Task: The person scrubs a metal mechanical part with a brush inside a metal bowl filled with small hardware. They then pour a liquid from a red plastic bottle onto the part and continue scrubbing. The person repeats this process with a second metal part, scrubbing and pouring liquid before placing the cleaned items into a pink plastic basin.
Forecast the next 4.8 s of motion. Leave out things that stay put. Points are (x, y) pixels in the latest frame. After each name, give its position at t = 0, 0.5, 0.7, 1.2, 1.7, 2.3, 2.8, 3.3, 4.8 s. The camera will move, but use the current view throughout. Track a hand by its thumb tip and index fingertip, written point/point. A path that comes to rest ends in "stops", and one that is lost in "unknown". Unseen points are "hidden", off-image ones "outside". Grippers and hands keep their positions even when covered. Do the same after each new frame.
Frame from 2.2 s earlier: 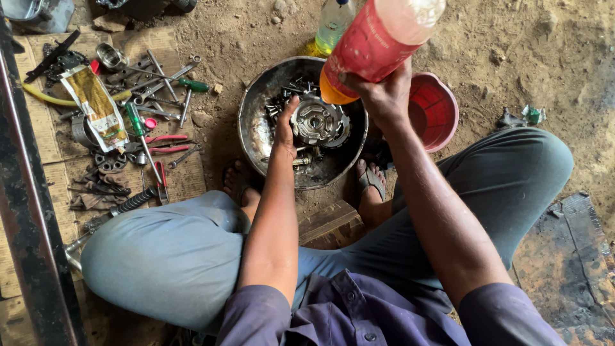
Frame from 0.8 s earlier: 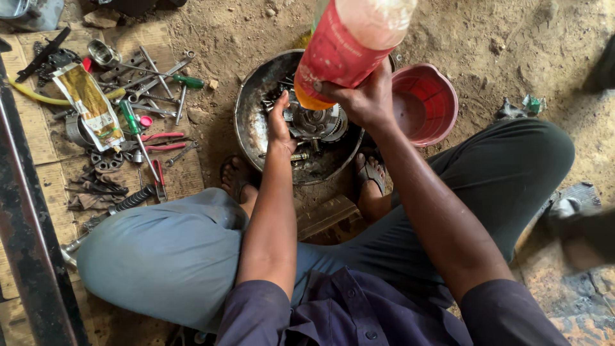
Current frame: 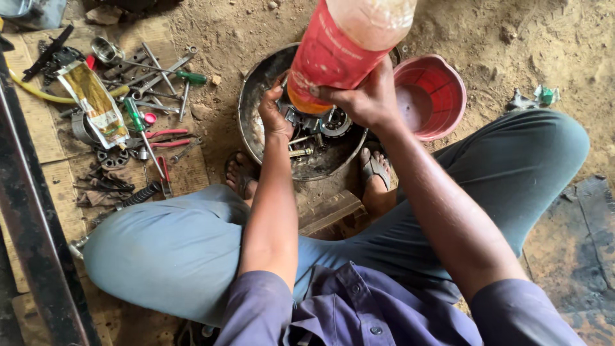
red-labelled plastic bottle with blue cap: (344, 50) (355, 46) (350, 47) (371, 43) (368, 44) (373, 43) (366, 44) (380, 39) (388, 38)
silver clutch basket with gear ring: (294, 101) (294, 95) (293, 94) (299, 81) (297, 73) (294, 62) stops
left hand: (278, 91)/(285, 73) (284, 88)/(292, 68) (284, 84)/(292, 64) (286, 77)/(285, 58) (295, 84)/(281, 58) (286, 89)/(270, 45) (286, 91)/(276, 47) (285, 92)/(275, 48) (296, 92)/(285, 48)
right hand: (318, 93)/(340, 37) (322, 86)/(345, 37) (318, 93)/(340, 42) (337, 75)/(368, 23) (340, 83)/(366, 30) (341, 79)/(371, 31) (336, 84)/(360, 37) (347, 74)/(376, 22) (355, 69)/(384, 24)

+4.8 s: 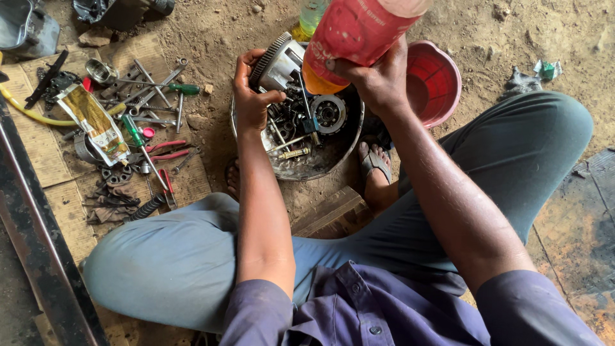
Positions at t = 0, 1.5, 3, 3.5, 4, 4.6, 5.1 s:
red-labelled plastic bottle with blue cap: (359, 31) (347, 38) (365, 27) (363, 28) (380, 16) (388, 25) (369, 35)
silver clutch basket with gear ring: (279, 66) (277, 78) (273, 68) (267, 64) (278, 73) (289, 74) (302, 79)
left hand: (280, 95)/(264, 53) (254, 60)/(250, 60) (280, 80)/(258, 46) (261, 78)/(243, 46) (251, 77)/(251, 54) (257, 101)/(279, 80) (273, 90)/(296, 70)
right hand: (332, 65)/(354, 17) (320, 75)/(340, 27) (337, 50)/(369, 8) (343, 56)/(360, 12) (365, 34)/outside (388, 21)/(379, 8) (389, 28)/(354, 24)

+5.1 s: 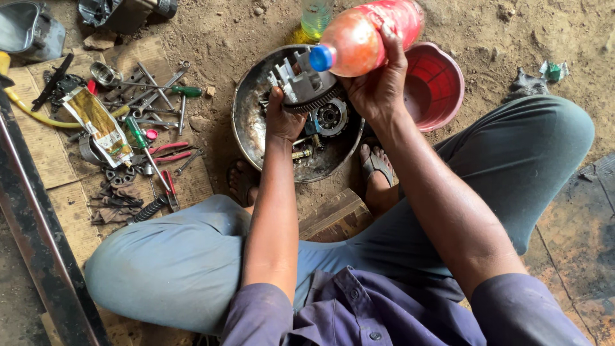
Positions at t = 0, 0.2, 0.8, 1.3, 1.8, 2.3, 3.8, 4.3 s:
red-labelled plastic bottle with blue cap: (370, 37) (377, 31) (374, 17) (376, 11) (341, 24) (338, 12) outside (411, 14)
silver clutch basket with gear ring: (304, 81) (297, 82) (300, 82) (303, 81) (293, 79) (291, 78) (282, 79) (285, 77)
left hand: (274, 92)/(297, 72) (266, 87)/(285, 75) (273, 87)/(283, 74) (271, 84)/(281, 73) (272, 81)/(277, 68) (259, 87)/(287, 72) (247, 90)/(292, 65) (256, 87)/(276, 64)
right hand: (390, 30)/(356, 26) (380, 28)/(369, 18) (344, 43)/outside (354, 36)/outside (313, 57)/outside (307, 50)/outside (382, 33)/outside (375, 45)/outside

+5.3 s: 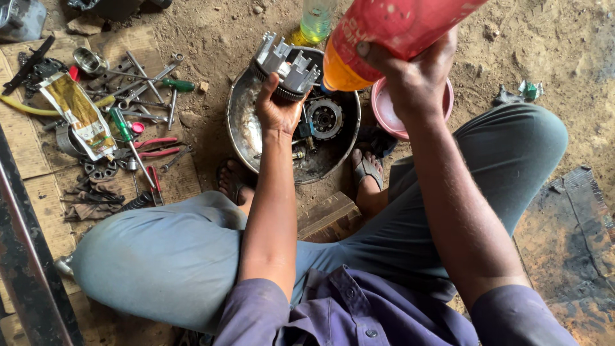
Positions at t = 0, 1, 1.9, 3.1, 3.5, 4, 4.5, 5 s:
red-labelled plastic bottle with blue cap: (396, 29) (399, 28) (391, 28) (383, 32) (369, 36) (390, 28) (379, 32) (384, 30)
silver clutch basket with gear ring: (284, 69) (274, 73) (278, 79) (278, 80) (278, 76) (278, 73) (277, 76) (273, 79)
left hand: (272, 80)/(275, 57) (248, 80)/(264, 61) (237, 79)/(273, 59) (232, 81)/(265, 60) (244, 78)/(266, 62) (249, 75)/(271, 61) (246, 79)/(266, 64) (238, 79)/(280, 60)
right hand: (363, 52)/(397, 7) (369, 48)/(403, 9) (365, 48)/(399, 6) (356, 56)/(389, 12) (340, 62)/(376, 16) (372, 43)/(404, 5) (356, 51)/(388, 9) (359, 50)/(397, 10)

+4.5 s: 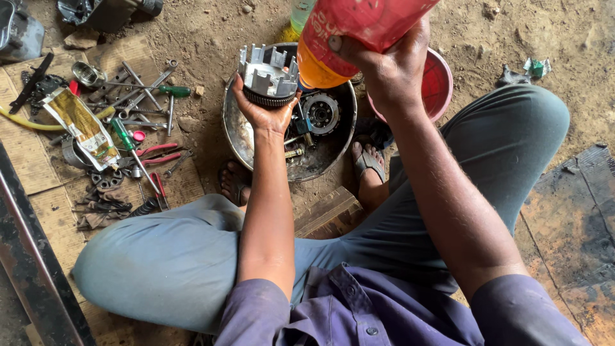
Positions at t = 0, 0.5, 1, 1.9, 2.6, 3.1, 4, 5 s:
red-labelled plastic bottle with blue cap: (359, 25) (364, 23) (356, 33) (350, 39) (349, 41) (386, 21) (365, 29) (377, 25)
silver clutch basket with gear ring: (269, 76) (264, 79) (277, 86) (279, 94) (277, 95) (282, 78) (277, 70) (287, 69)
left hand: (237, 81)/(257, 64) (229, 82)/(270, 59) (238, 83)/(268, 50) (262, 97)/(283, 52) (255, 100)/(278, 52) (250, 81)/(270, 60) (252, 77)/(283, 84) (260, 72)/(282, 68)
right hand: (337, 47)/(367, 0) (340, 45)/(376, 0) (333, 68)/(365, 2) (335, 65)/(359, 10) (331, 75)/(359, 14) (360, 40)/outside (330, 57)/(371, 15) (355, 37)/outside

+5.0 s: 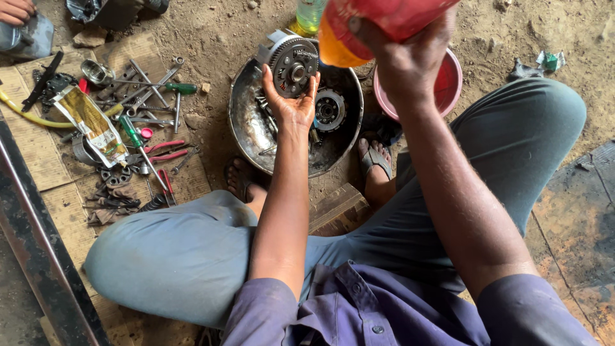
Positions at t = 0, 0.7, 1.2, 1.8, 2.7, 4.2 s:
red-labelled plastic bottle with blue cap: (380, 15) (392, 14) (367, 25) (352, 31) (496, 1) outside
silver clutch basket with gear ring: (290, 63) (291, 62) (286, 59) (284, 59) (259, 35) (415, 87)
left hand: (263, 66)/(285, 63) (263, 68)/(289, 66) (256, 71)/(288, 63) (260, 69)/(287, 65) (270, 78)/(246, 36) (381, 75)/(388, 69)
right hand: (357, 27)/outside (369, 19)/outside (341, 43)/(382, 0) (323, 58)/(359, 10) outside outside

